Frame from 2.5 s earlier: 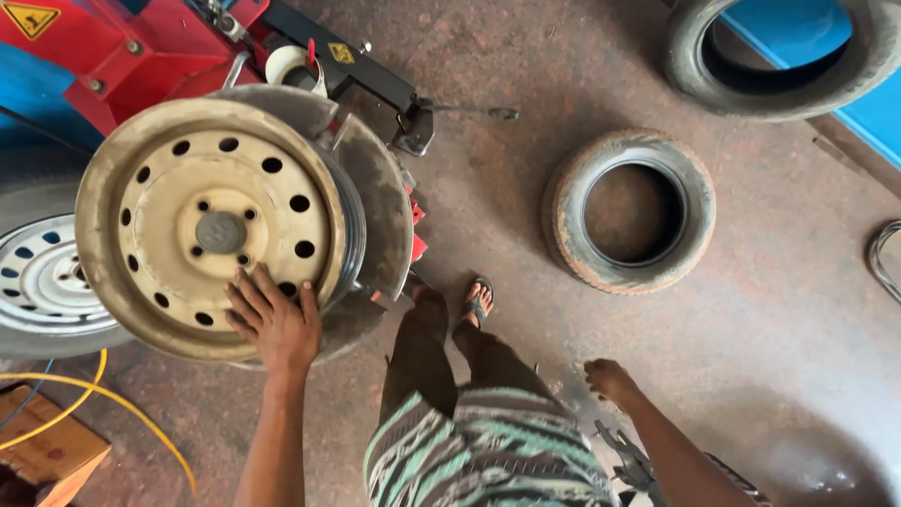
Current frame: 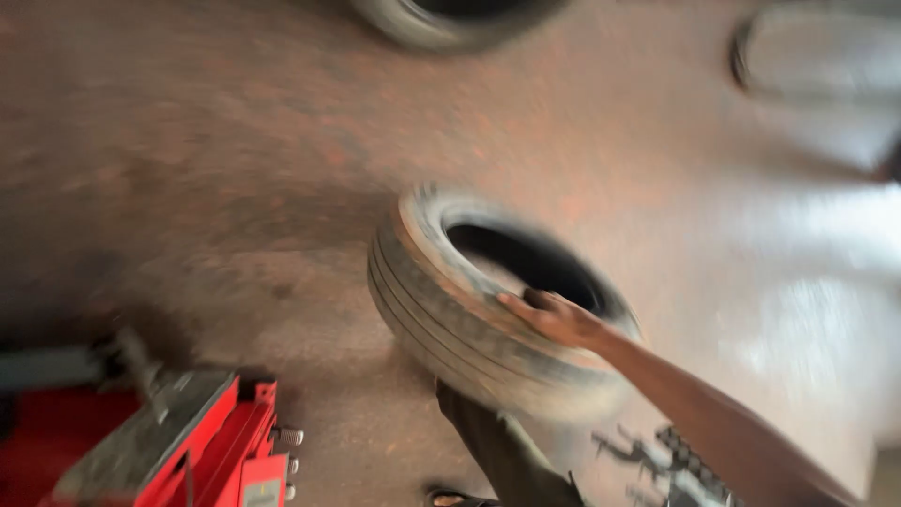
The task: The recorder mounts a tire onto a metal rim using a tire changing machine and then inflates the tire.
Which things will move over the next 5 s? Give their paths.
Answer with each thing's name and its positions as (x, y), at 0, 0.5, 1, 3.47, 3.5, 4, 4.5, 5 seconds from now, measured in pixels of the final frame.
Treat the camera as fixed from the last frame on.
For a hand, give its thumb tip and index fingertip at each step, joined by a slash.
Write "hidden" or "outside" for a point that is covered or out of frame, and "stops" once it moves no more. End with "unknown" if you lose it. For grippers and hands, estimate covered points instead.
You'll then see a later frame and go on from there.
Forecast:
dusty worn black tire: (500, 303) outside hidden hidden hidden hidden hidden hidden
red-handled paintbrush: hidden hidden hidden (2, 350) outside outside outside hidden
right hand: (508, 305)/(535, 305) outside/(374, 503) unknown

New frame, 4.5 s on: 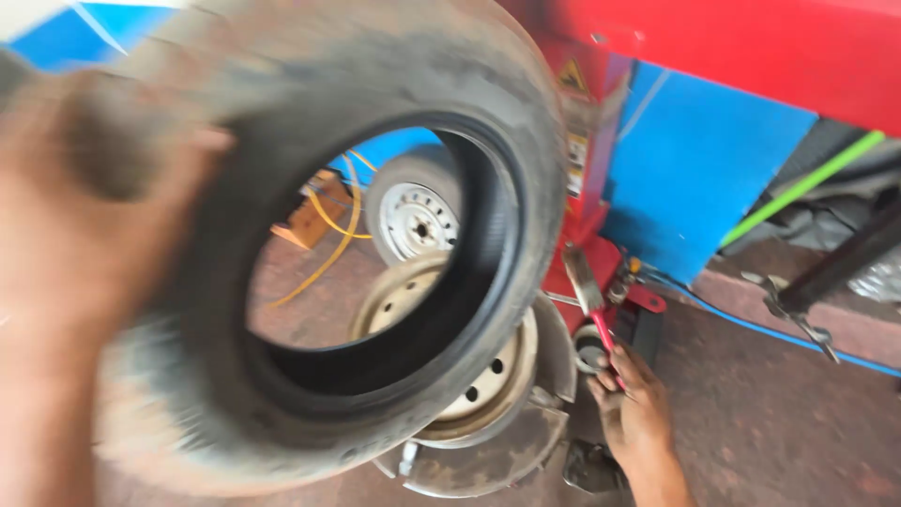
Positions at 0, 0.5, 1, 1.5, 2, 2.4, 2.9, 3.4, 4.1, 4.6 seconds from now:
dusty worn black tire: hidden (281, 273) (271, 290) (265, 298) (269, 290) (279, 291) (271, 290) (285, 297) (264, 305) (269, 306)
red-handled paintbrush: (595, 313) (313, 297) (304, 402) (520, 256) (438, 380) (373, 270) (464, 355) (380, 258) (481, 337) (490, 216)
right hand: (617, 355)/(610, 347) (361, 329)/(349, 314) (350, 412)/(343, 390) (549, 288)/(541, 263) (467, 407)/(459, 384) (395, 311)/(388, 312) (486, 365)/(485, 353) (450, 286)/(437, 280) (507, 379)/(501, 355) (522, 245)/(507, 258)

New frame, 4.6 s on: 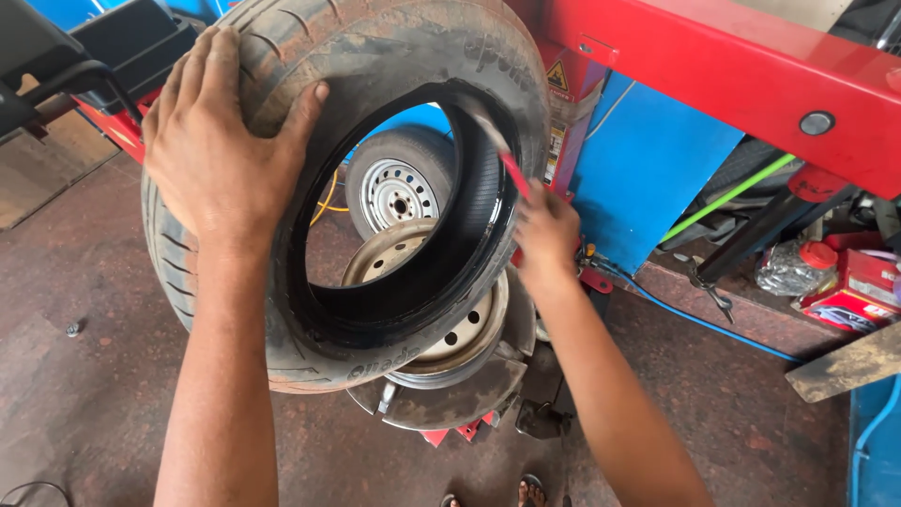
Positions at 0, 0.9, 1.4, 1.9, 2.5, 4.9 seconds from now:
dusty worn black tire: (355, 190) (345, 206) (384, 203) (435, 200) (381, 401) (359, 306)
red-handled paintbrush: (507, 159) (507, 190) (650, 204) (772, 200) hidden hidden
left hand: (321, 92)/(219, 30) (292, 85)/(221, 65) unknown
right hand: (532, 184)/(517, 197) (532, 233)/(528, 199) (669, 235)/(658, 247) (781, 183)/(763, 176) (658, 377)/(629, 339) (621, 327)/(617, 333)

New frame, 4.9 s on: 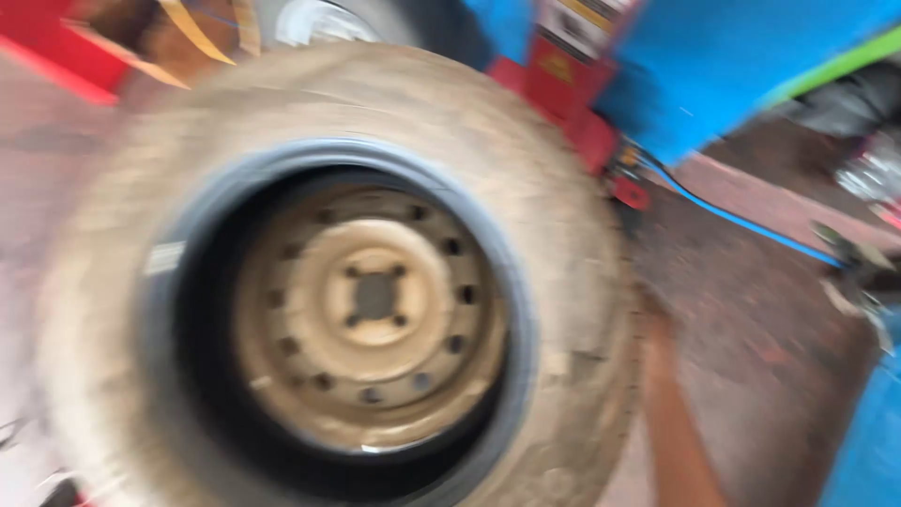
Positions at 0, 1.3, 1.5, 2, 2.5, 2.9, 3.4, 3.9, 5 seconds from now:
dusty worn black tire: (338, 296) (283, 420) (274, 417) (286, 410) (283, 420) (284, 410) (289, 398) (293, 405) (276, 404)
red-handled paintbrush: hidden (217, 355) (186, 465) (453, 354) (308, 271) (369, 287) (368, 263) (367, 244) (170, 483)
left hand: (202, 473)/(169, 466) (133, 454)/(93, 420) (130, 458)/(87, 426) (130, 451)/(87, 418) (130, 448)/(93, 404) (125, 445)/(86, 401) (129, 442)/(89, 399) (133, 440)/(94, 397) (126, 438)/(89, 397)
right hand: (686, 313)/(679, 320) (223, 386)/(246, 368) (203, 476)/(222, 452) (453, 391)/(449, 350) (333, 333)/(316, 295) (364, 360)/(368, 330) (425, 479)/(436, 461) (392, 269)/(390, 283) (185, 498)/(215, 494)

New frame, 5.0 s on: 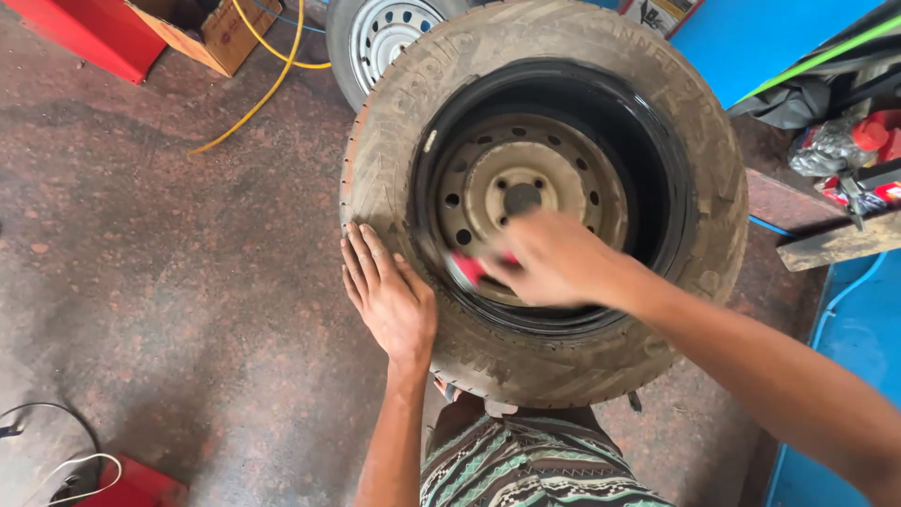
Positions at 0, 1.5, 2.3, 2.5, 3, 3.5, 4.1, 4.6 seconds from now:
dusty worn black tire: (543, 204) (522, 195) (548, 200) (548, 199) (530, 199) (525, 210) (523, 197) (554, 205)
red-handled paintbrush: (472, 266) (625, 291) (472, 150) (489, 187) (590, 307) (524, 108) (510, 128) (499, 142)
right hand: (497, 267)/(509, 270) (632, 280)/(624, 269) (502, 164)/(499, 169) (508, 183)/(499, 175) (613, 301)/(597, 277) (564, 140)/(560, 128) (673, 205)/(682, 192) (531, 146)/(528, 171)

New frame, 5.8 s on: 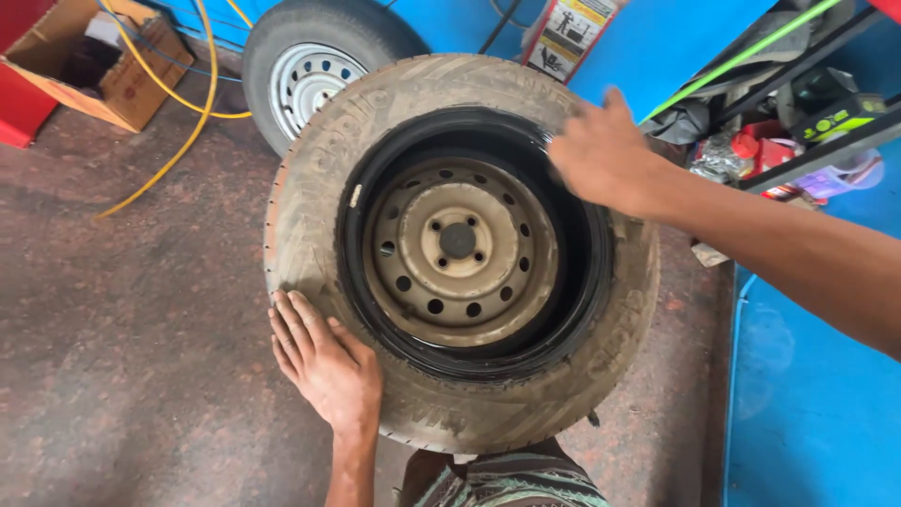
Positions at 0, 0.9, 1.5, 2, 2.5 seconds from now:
dusty worn black tire: (462, 253) (443, 253) hidden hidden (443, 259)
red-handled paintbrush: hidden hidden (600, 209) (572, 243) hidden
right hand: (569, 178)/(573, 168) (583, 295)/(586, 279) (651, 238)/(621, 250) (590, 246)/(580, 255) (649, 277)/(628, 277)

